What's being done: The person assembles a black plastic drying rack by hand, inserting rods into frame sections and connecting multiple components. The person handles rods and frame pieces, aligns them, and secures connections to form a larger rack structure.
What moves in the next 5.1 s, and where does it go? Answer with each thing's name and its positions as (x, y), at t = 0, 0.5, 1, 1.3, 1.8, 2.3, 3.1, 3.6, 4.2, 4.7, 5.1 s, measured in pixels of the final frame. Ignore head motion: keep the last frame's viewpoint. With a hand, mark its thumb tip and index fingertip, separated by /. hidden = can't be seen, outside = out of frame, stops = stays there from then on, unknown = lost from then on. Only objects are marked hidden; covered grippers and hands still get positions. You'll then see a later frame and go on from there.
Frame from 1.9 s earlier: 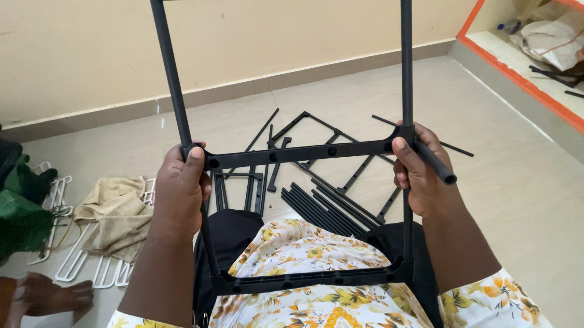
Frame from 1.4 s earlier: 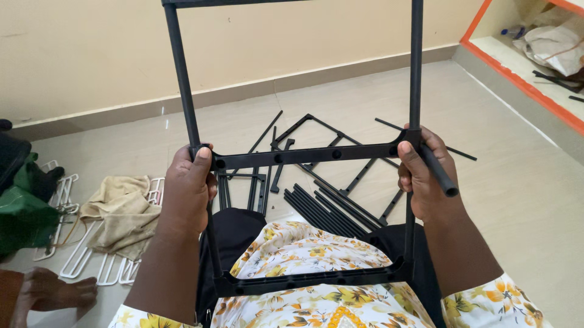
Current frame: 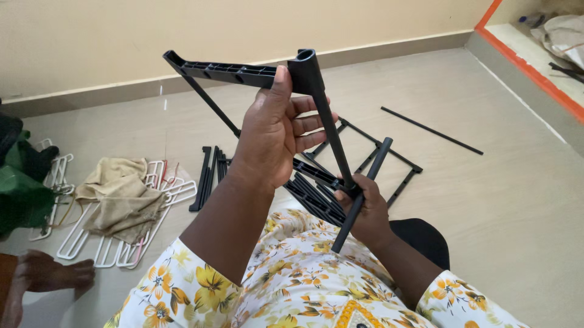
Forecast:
black ladder-shaped rack frame with three crossbars: (297, 164) (261, 126) (270, 139) (283, 140) (280, 141) (274, 144) (286, 152) (285, 152) (280, 150) (271, 141) (268, 135)
short black rod: (362, 195) (350, 199) (324, 197) (320, 204) (323, 196) (319, 189) (330, 195) (335, 190) (308, 160) (308, 166) (306, 168)
left hand: (274, 67)/(308, 83) (304, 134)/(311, 130) (306, 183)/(308, 168) (312, 197)/(310, 180) (315, 191)/(312, 175) (312, 185)/(313, 172) (320, 190)/(322, 179) (317, 191)/(317, 181) (318, 197)/(322, 197) (308, 197)/(308, 197) (302, 188)/(302, 187)
right hand: (336, 194)/(350, 177) (332, 200)/(338, 184) (304, 199)/(309, 179) (302, 212)/(310, 190) (305, 200)/(311, 183) (302, 191)/(307, 179) (312, 195)/(320, 181) (320, 189)/(326, 173) (302, 170)/(299, 149) (296, 171)/(300, 162) (296, 175)/(296, 166)

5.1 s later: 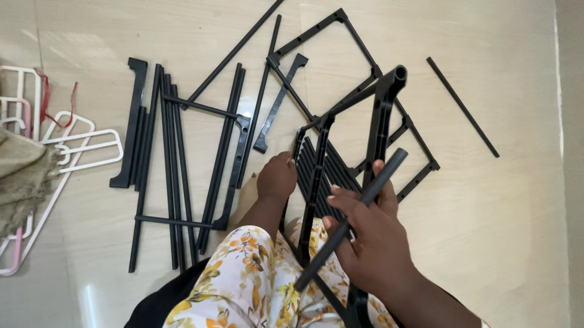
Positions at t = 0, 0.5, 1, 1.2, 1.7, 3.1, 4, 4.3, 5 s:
black ladder-shaped rack frame with three crossbars: (317, 178) (314, 155) (317, 154) (336, 188) (363, 259) outside stops
short black rod: (352, 219) (382, 220) (368, 215) (357, 215) (387, 196) outside outside outside outside
black connector bar with holes: (278, 102) (278, 102) (277, 103) (279, 111) (296, 228) outside outside outside outside
left hand: (292, 161)/(290, 156) (265, 160)/(265, 148) (267, 164)/(269, 162) (275, 162)/(284, 149) (273, 240)/(269, 227) unknown
right hand: (328, 221)/(331, 203) (343, 227)/(345, 219) (339, 217)/(345, 201) (332, 216)/(339, 196) (370, 201)/(382, 179) outside outside outside outside

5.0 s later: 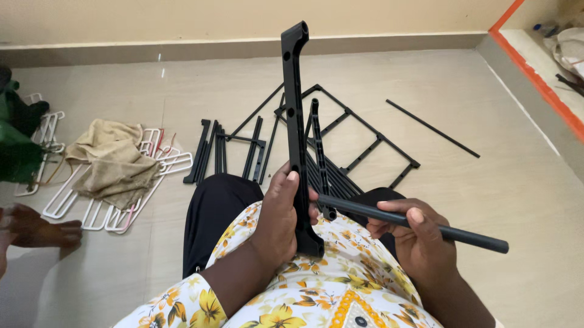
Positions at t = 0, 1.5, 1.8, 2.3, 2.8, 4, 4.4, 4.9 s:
short black rod: (411, 222) (382, 210) (417, 185) (376, 195) (378, 204) (385, 197) (400, 162) (328, 87)
black connector bar with holes: (297, 141) (274, 158) (305, 194) (298, 203) (300, 203) (303, 213) (315, 200) (280, 166)
left hand: (295, 173)/(303, 160) (324, 185)/(318, 174) (352, 218)/(352, 182) (323, 192)/(326, 166) (318, 190)/(328, 179) (330, 207)/(329, 185) (306, 227)/(307, 215) (291, 187)/(290, 174)
right hand: (419, 212)/(386, 207) (362, 209)/(363, 193) (389, 191)/(392, 168) (373, 205)/(374, 185) (374, 209)/(375, 188) (387, 203)/(380, 186) (398, 172)/(401, 160) (292, 235)/(290, 208)

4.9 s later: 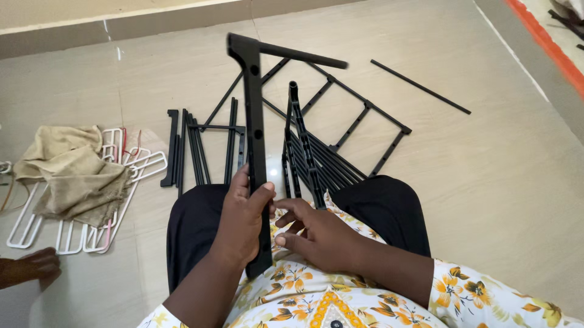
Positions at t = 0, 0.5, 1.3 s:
short black rod: (303, 56) (258, 72) (309, 46)
black connector bar with holes: (256, 159) (267, 151) (313, 126)
left hand: (272, 184)/(269, 166) (286, 188)/(274, 166) (311, 183)/(308, 167)
right hand: (279, 240)/(274, 206) (277, 236)/(272, 222) (368, 161)/(360, 164)

